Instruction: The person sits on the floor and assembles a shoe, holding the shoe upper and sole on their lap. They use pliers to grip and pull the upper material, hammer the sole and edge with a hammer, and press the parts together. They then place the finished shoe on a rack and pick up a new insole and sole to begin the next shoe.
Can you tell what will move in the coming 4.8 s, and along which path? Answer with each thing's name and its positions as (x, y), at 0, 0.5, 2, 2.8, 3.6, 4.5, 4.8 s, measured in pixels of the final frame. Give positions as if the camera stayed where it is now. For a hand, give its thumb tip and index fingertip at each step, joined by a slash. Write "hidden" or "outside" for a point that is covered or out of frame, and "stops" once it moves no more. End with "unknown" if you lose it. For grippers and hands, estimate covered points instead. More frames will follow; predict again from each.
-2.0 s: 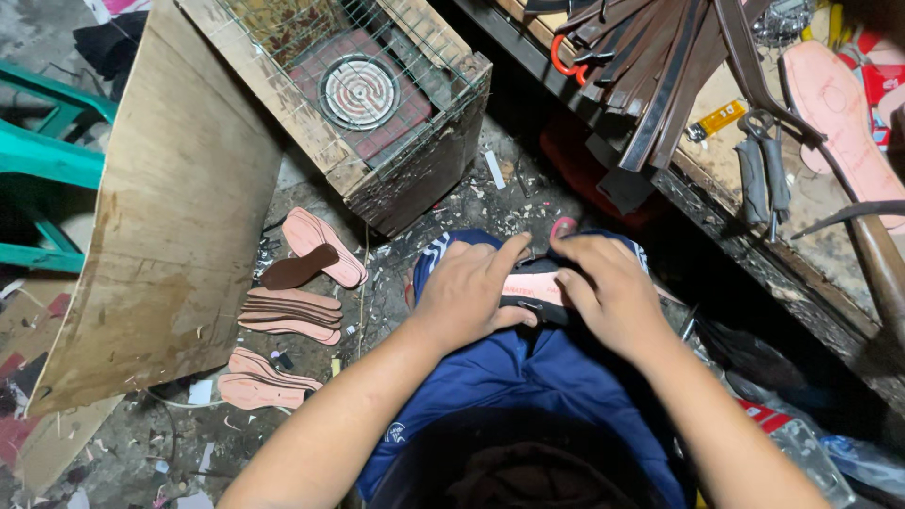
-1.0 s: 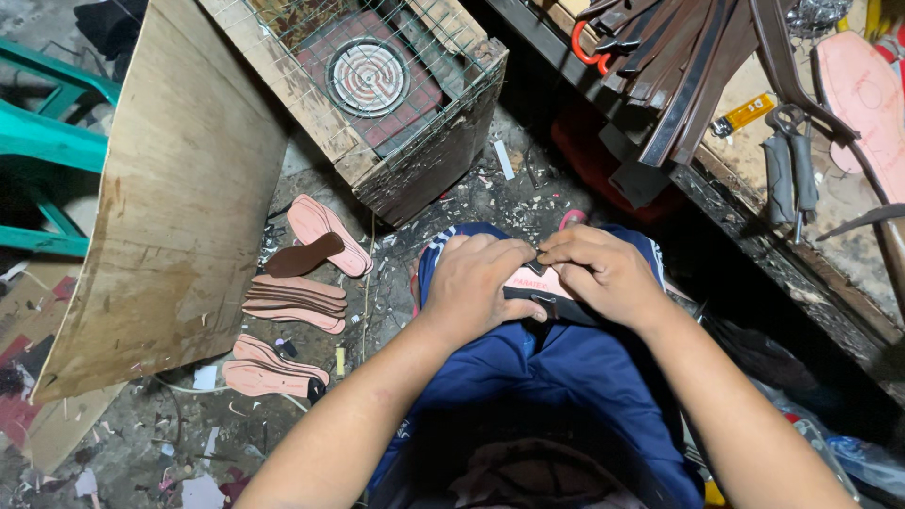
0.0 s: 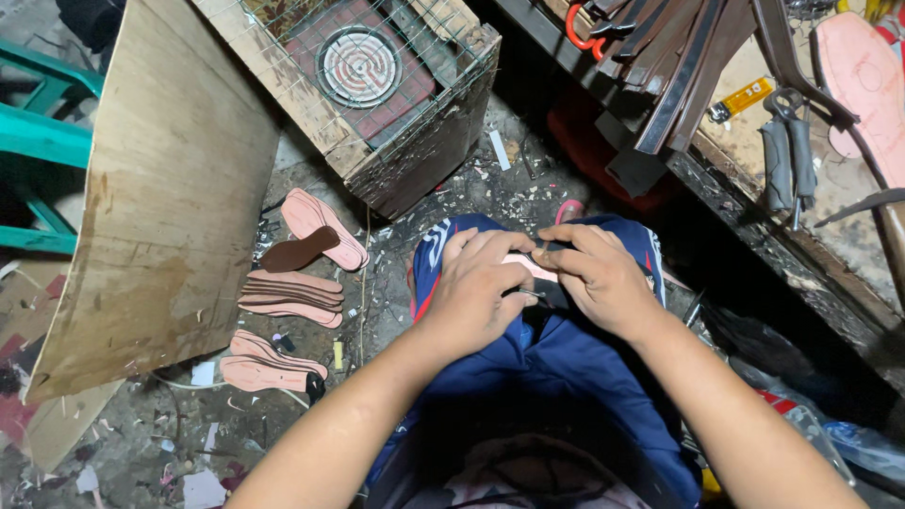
black shoe with brown strap on a last: (537, 279) (535, 279) (558, 270) (554, 273) (552, 266) (561, 256) (554, 268)
wooden-handled hammer: (894, 236) (894, 236) outside (684, 327) (604, 325) (886, 292) (901, 286)
left hand: (530, 301)/(524, 289) (530, 296)/(518, 274) (519, 267)/(520, 246) (533, 305)/(516, 241) (529, 305)/(508, 230) (539, 296)/(540, 227) (544, 281)/(567, 258)
right hand: (559, 271)/(540, 257) (560, 278)/(539, 261) (879, 268)/outside (631, 331)/(635, 295) (614, 343)/(617, 303) (844, 327)/(902, 308) (863, 310)/outside

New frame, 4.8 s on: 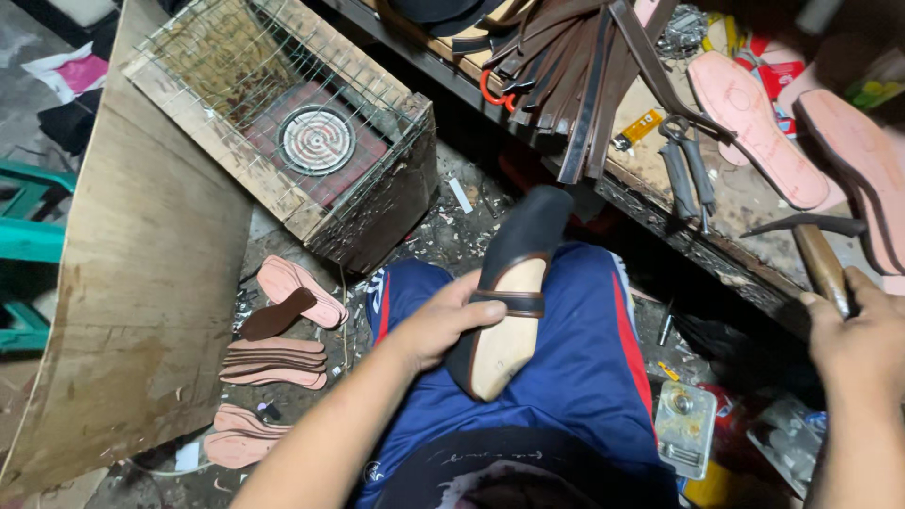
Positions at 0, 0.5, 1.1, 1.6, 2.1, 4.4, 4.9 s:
black shoe with brown strap on a last: (509, 294) (513, 323) (531, 312) (511, 324) (493, 291) outside hidden
left hand: (499, 307)/(523, 284) (466, 311)/(539, 316) (479, 295)/(500, 269) (475, 275)/(492, 245) (419, 244)/(447, 228) (358, 71)/outside unknown
right hand: (807, 294)/(853, 273) (626, 340)/(633, 291) (578, 340)/(539, 314) (556, 322)/(518, 329) (591, 325)/(521, 319) (557, 233)/(556, 209) (508, 302)/(505, 279)

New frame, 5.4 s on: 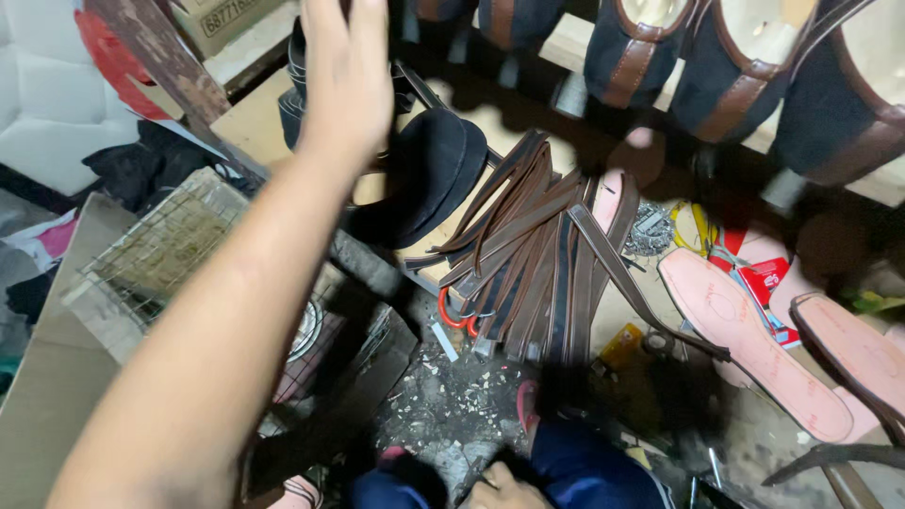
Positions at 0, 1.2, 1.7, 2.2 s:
pink insole: (752, 344) (752, 344) (764, 319) outside
left hand: (385, 7)/outside outside outside outside
right hand: outside/(476, 479) (738, 433)/(754, 409) (798, 369)/(834, 363) outside/(707, 474)

